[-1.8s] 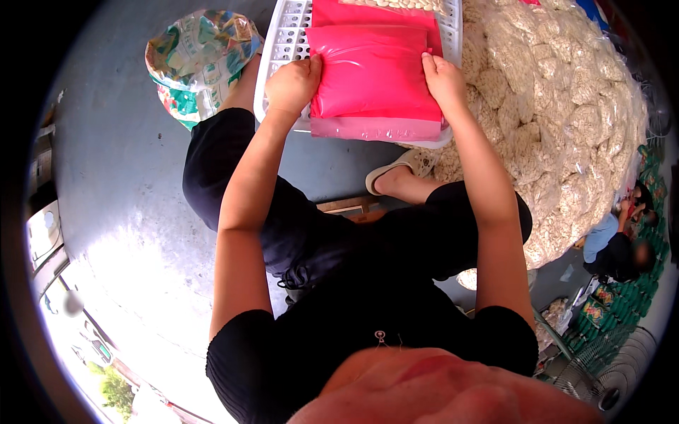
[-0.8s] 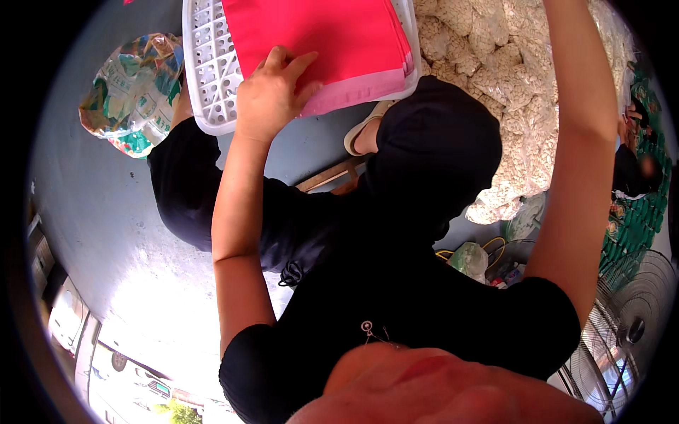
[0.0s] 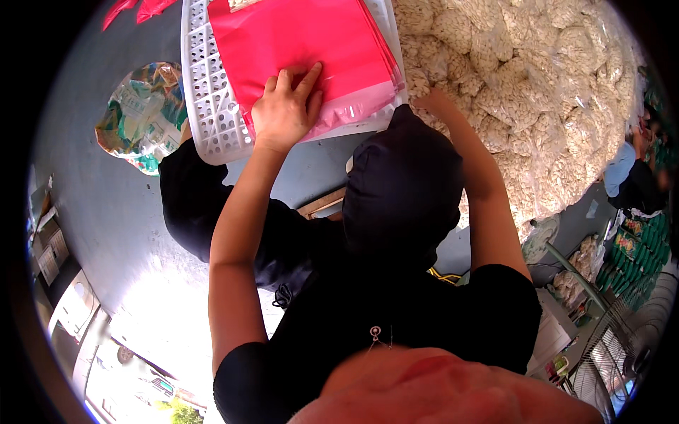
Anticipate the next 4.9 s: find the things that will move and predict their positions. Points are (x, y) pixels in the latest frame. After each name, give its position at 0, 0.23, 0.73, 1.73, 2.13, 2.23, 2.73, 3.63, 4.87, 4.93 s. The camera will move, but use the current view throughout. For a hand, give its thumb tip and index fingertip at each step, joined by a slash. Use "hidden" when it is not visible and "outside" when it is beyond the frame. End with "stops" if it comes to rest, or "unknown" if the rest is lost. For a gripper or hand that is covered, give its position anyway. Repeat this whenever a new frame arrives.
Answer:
pink plastic mailer bag: (302, 58) (302, 58) (299, 63) (254, 72) (304, 35) (297, 41) (282, 47) (297, 102) (289, 79) (288, 78)
clear packet of white beans: hidden (481, 100) (560, 115) (344, 129) (335, 104) (343, 90) (332, 77) hidden hidden hidden
left hand: (317, 92)/(318, 68) (319, 99)/(316, 79) (306, 96)/(307, 94) (322, 116)/(325, 109) (280, 100)/(268, 105) (290, 110)/(281, 116) (293, 121)/(286, 125) (296, 175)/(276, 172) (237, 122)/(240, 103) (239, 124)/(243, 111)
right hand: (415, 101)/(423, 99) (508, 114)/(506, 103) (589, 158)/(559, 95) (341, 85)/(344, 64) (346, 54)/(342, 49) (360, 35)/(348, 36) (325, 55)/(324, 50) (391, 138)/(399, 128) (388, 84)/(351, 79) (388, 82)/(351, 81)

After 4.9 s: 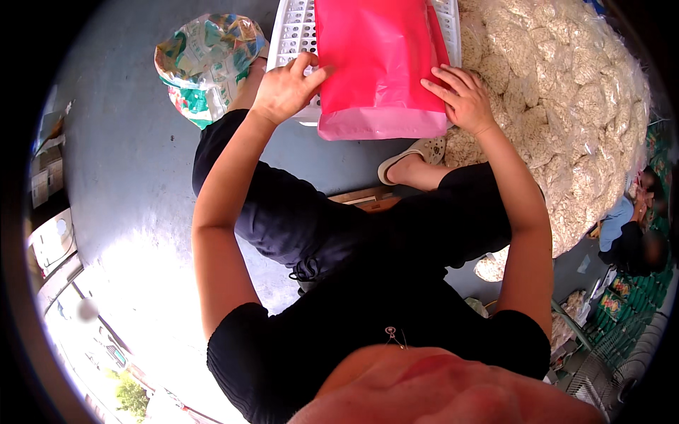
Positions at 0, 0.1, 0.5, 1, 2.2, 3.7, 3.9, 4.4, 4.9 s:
pink plastic mailer bag: (379, 64) (378, 63) (378, 52) (376, 46) hidden hidden hidden hidden hidden
pink plastic mailer bag: hidden hidden (386, 110) (386, 110) (386, 110) (383, 61) (382, 55) (392, 40) (397, 45)
clear packet of white beans: hidden hidden hidden hidden hidden (591, 135) (510, 100) (402, 134) (411, 111)
left hand: (313, 86)/(326, 69) (313, 89)/(325, 77) (326, 68)/(321, 78) (318, 28)/(318, 39) (339, 43)/(323, 52) (380, 97)/(380, 83) (383, 86)/(377, 81) (397, 82)/(407, 71) (361, 104)/(356, 101)
right hand: (446, 97)/(422, 82) (447, 96)/(421, 84) (447, 76)/(440, 74) (436, 34)/(442, 44) unknown

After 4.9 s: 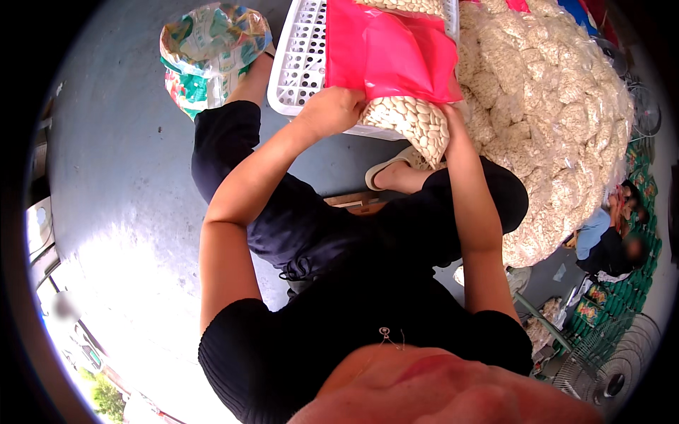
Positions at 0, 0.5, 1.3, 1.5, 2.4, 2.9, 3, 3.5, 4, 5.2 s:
pink plastic mailer bag: (401, 55) (394, 71) (383, 79) (380, 78) (383, 70) (381, 57) (381, 59) (379, 70) (385, 70) hidden
left hand: (365, 107)/(360, 104) (364, 149)/(373, 148) (397, 151)/(394, 145) (430, 129)/(433, 120) (317, 106)/(319, 94) (324, 95)/(334, 86) (316, 97)/(324, 89) (326, 102)/(334, 100) (336, 49)/(334, 61) (331, 64)/(324, 59)
right hand: (432, 97)/(418, 94) (425, 90)/(414, 81) (441, 123)/(445, 117) (442, 125)/(442, 123) (456, 115)/(452, 96) (441, 99)/(437, 86) (443, 99)/(439, 90) (451, 110)/(442, 108) (446, 57)/(443, 66) unknown

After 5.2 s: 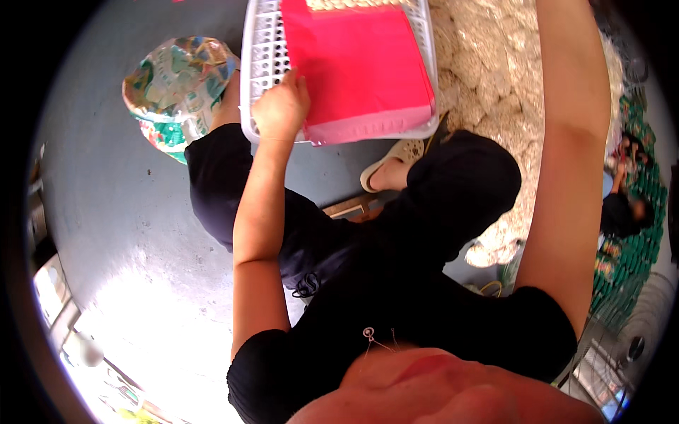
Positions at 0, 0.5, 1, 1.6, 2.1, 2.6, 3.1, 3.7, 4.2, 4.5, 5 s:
pink plastic mailer bag: (361, 69) (361, 69) (361, 69) (361, 69) (367, 71) (349, 54) (367, 43) (366, 47) (352, 53) (355, 54) (369, 78)
clear packet of white beans: hidden hidden (436, 175) (531, 176) (546, 120) (412, 105) (396, 119) (380, 107) hidden hidden hidden
left hand: (302, 79)/(294, 73) (338, 100)/(342, 88) (333, 96)/(343, 86) (356, 116)/(348, 88) (359, 105)/(356, 105) (369, 91)/(362, 92) (399, 87)/(402, 80) (365, 77)/(351, 59) (315, 111)/(313, 113) (308, 122)/(308, 122) (316, 151)/(315, 154)

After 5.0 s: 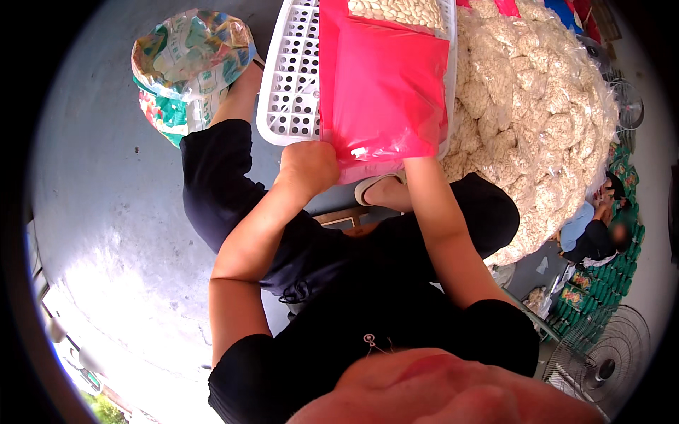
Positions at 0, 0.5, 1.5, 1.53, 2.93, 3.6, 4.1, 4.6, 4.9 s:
clear adhesive liner strip: hidden hidden hidden hidden hidden hidden hidden (275, 65) (184, 30)
left hand: (325, 160)/(322, 163) (323, 152)/(317, 155) (420, 176)/(425, 173) (417, 181)/(421, 178) (335, 108)/(335, 108) (335, 79)/(325, 87) (344, 81)/(336, 67) (354, 16)/(334, 20) outside
right hand: (391, 87)/(405, 68) (407, 132)/(413, 115) (423, 172)/(421, 167) (424, 172)/(421, 167) (451, 120)/(443, 118) (432, 81)/(433, 88) (374, 56)/(390, 41) unknown

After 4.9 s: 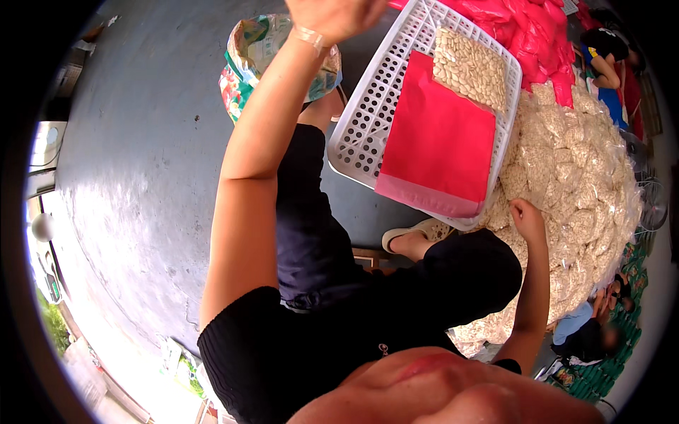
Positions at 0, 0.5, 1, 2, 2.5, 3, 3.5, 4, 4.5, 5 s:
pink plastic mailer bag: (439, 140) (439, 140) (439, 140) (439, 140) (439, 140) (439, 137) (441, 140) (437, 130) (467, 145) (454, 124)
clear packet of white beans: hidden hidden hidden hidden (465, 291) (498, 319) (548, 244) (462, 191) (460, 212) (448, 183)
left hand: (394, 15)/(372, 6) (275, 32)/(298, 38) (232, 0)/outside (410, 181)/(438, 156) (411, 185)/(438, 156) (427, 185)/(432, 171) (444, 183)/(459, 178) (441, 145)/(444, 139) (469, 203)/(482, 202) (416, 183)/(405, 170)
right hand: (515, 211)/(515, 208) (485, 272)/(482, 272) (470, 282)/(467, 281) (454, 299)/(456, 305) (481, 287)/(489, 284) (503, 344)/(507, 319) (539, 249)/(532, 227) (458, 200)/(453, 190) (459, 189)/(463, 179) (459, 178)/(448, 167)

